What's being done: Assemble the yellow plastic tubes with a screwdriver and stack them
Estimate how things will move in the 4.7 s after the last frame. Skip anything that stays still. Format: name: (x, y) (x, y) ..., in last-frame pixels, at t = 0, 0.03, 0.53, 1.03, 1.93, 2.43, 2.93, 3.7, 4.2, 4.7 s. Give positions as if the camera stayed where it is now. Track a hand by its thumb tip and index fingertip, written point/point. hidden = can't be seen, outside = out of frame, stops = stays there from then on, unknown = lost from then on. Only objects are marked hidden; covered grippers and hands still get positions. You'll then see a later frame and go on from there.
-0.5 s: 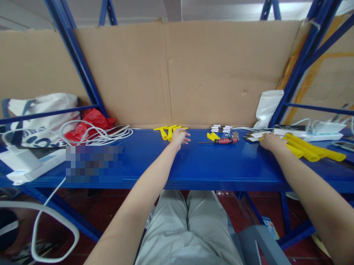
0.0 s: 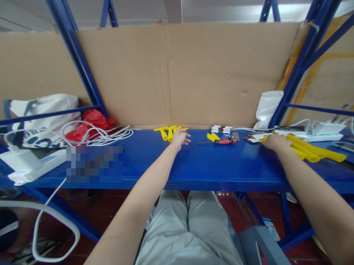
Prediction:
yellow T-shaped scraper handle: (179, 130) (179, 130) (179, 130) (179, 130) (179, 130) (179, 130) (182, 132) (190, 138) (192, 140) (193, 140)
left hand: (186, 134)/(186, 129) (186, 134)/(186, 129) (186, 134)/(186, 129) (186, 134)/(186, 129) (185, 135)/(186, 130) (183, 137)/(184, 134) (185, 141)/(186, 137) (193, 141)/(190, 140) stops
right hand: (264, 139)/(267, 138) (264, 139)/(267, 138) (261, 139)/(267, 138) (259, 138)/(265, 138) (262, 137)/(272, 136) (238, 123)/(239, 124) (220, 133)/(220, 135) (220, 134)/(220, 135) (237, 131)/(237, 132) unknown

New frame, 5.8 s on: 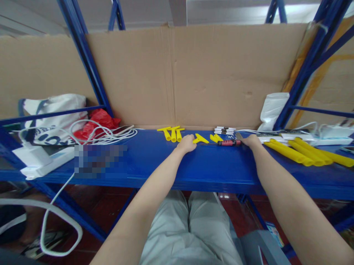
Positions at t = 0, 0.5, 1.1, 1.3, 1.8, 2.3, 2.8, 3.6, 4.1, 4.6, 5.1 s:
thin metal blade: (240, 137) (241, 137) (241, 137) (240, 127) (221, 123) (207, 130) (206, 130) (205, 132) (207, 132) (208, 135) (209, 136)
left hand: (193, 143)/(194, 141) (193, 143)/(194, 141) (193, 143)/(194, 140) (193, 144)/(194, 140) (194, 142)/(196, 138) (200, 139)/(200, 130) (200, 140)/(205, 131) (196, 141)/(205, 132) (196, 141)/(209, 130) (198, 141)/(207, 135) (199, 142)/(207, 136)
right hand: (236, 135)/(245, 141) (239, 137)/(246, 140) (243, 135)/(248, 135) (245, 129)/(245, 131) (228, 125)/(226, 129) (216, 132)/(217, 137) (212, 133)/(217, 136) (209, 137)/(212, 140) (208, 136)/(212, 139) (209, 138)/(213, 141) (209, 140)/(211, 141)

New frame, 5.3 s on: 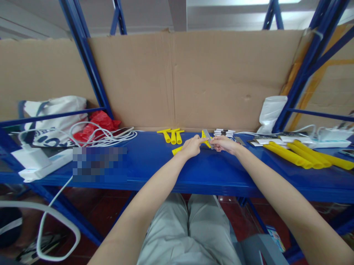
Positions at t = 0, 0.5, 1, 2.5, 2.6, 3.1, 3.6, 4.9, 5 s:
red and black screwdriver: hidden hidden (221, 146) (244, 145) stops
thin metal blade: (209, 138) (208, 140) (209, 142) (209, 142) (209, 142) (209, 142) (209, 142) (211, 145) (211, 145)
small yellow clamp plate: hidden hidden hidden hidden hidden (218, 140) (221, 136) (207, 138) (206, 138)
right hand: (209, 143)/(212, 143) (208, 144)/(212, 145) (220, 142)/(219, 144) (221, 140)/(221, 138) (221, 140)/(221, 138) (223, 140)/(222, 139) (226, 136)/(225, 135) unknown

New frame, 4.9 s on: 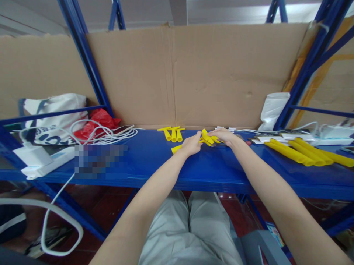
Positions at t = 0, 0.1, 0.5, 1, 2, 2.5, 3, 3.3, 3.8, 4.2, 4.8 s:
red and black screwdriver: (247, 142) (247, 142) (247, 142) (247, 142) (247, 142) (247, 142) (232, 145) (222, 144) (216, 141) (220, 142) (220, 142)
left hand: (201, 143)/(202, 136) (202, 143)/(202, 136) (201, 142)/(204, 135) (201, 141)/(204, 135) (201, 141)/(206, 134) (202, 141)/(206, 136) (202, 143)/(206, 139) stops

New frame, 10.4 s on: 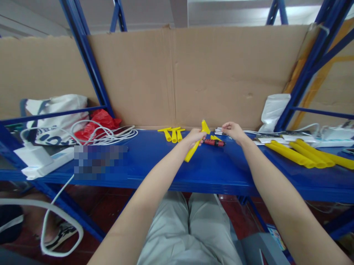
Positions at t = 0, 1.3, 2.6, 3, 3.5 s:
yellow T-shaped scraper handle: (196, 144) (196, 150) (193, 151) stops
red and black screwdriver: (211, 142) (211, 142) (221, 125) stops
small yellow clamp plate: (206, 127) (201, 132) (193, 136) stops
left hand: (205, 136)/(208, 135) (203, 139)/(204, 137) (197, 142)/(197, 138) stops
right hand: (221, 131)/(222, 129) (210, 136)/(212, 133) (232, 112)/(232, 116) stops

